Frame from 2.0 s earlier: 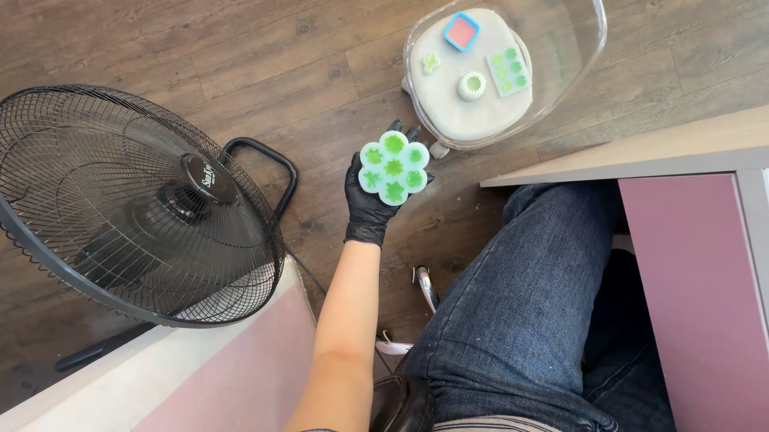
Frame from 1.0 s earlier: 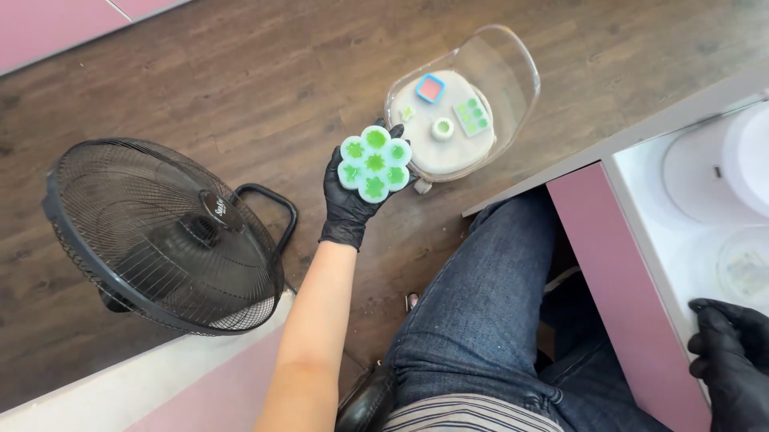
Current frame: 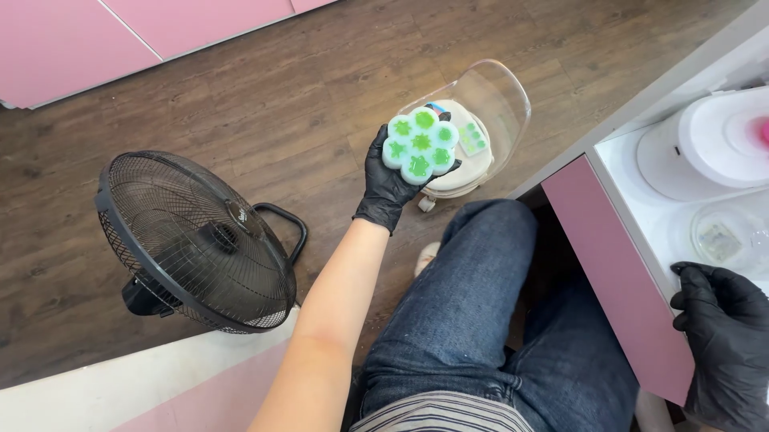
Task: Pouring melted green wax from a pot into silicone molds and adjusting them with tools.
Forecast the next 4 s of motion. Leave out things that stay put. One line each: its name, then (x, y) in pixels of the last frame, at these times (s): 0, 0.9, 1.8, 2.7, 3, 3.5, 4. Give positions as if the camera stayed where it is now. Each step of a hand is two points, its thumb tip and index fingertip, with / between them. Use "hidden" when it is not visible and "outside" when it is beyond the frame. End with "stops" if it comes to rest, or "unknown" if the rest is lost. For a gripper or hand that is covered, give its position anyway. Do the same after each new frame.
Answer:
flower-shaped silicone mold with seven green wax cavities: (421, 143) (400, 121) (422, 84) (437, 103) (429, 107) (420, 115) (446, 134)
rectangular silicone mold with six green wax cavities: (472, 138) (472, 138) hidden (460, 187) (487, 225) (671, 303) (702, 317)
left hand: (384, 127)/(410, 113) (363, 104)/(395, 92) (384, 58)/(419, 58) (398, 83)/(430, 77) (398, 81)/(442, 71) (406, 101)/(449, 94) (417, 105)/(464, 96)
right hand: (685, 275)/(679, 275) (469, 203)/(470, 198) (452, 178)/(473, 157) (449, 194)/(476, 180) (484, 263)/(522, 221) (640, 358)/(733, 320) (671, 374)/(738, 338)

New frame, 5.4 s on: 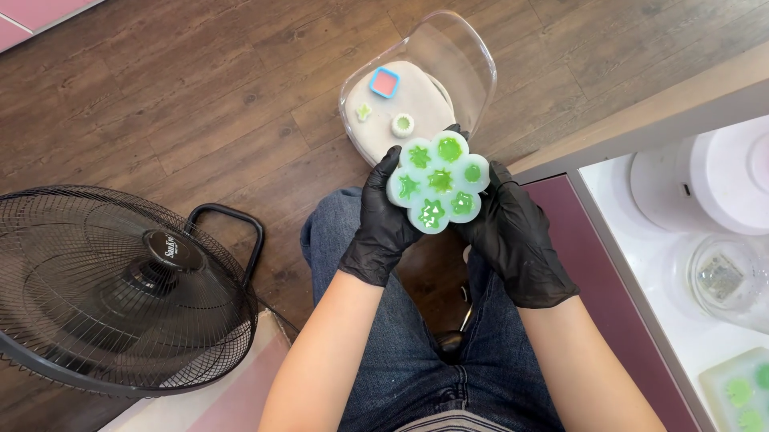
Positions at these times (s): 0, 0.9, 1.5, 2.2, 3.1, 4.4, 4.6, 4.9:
flower-shaped silicone mold with seven green wax cavities: (440, 181) (441, 163) (439, 152) (457, 206) (469, 219) (457, 218) (448, 211) (435, 200)
left hand: (392, 151)/(438, 140) (395, 128)/(423, 121) (389, 113)/(418, 121) (397, 171)/(425, 177) (405, 183)/(432, 191) (437, 264)/(431, 156) (433, 253)/(425, 155) (425, 240)/(415, 154)
right hand: (496, 165)/(470, 158) (497, 149)/(475, 144) (492, 138)/(469, 134) (489, 244)/(486, 164) (485, 271)/(505, 173) (469, 259)/(477, 176) (460, 249)/(468, 170) (453, 238)/(458, 162)

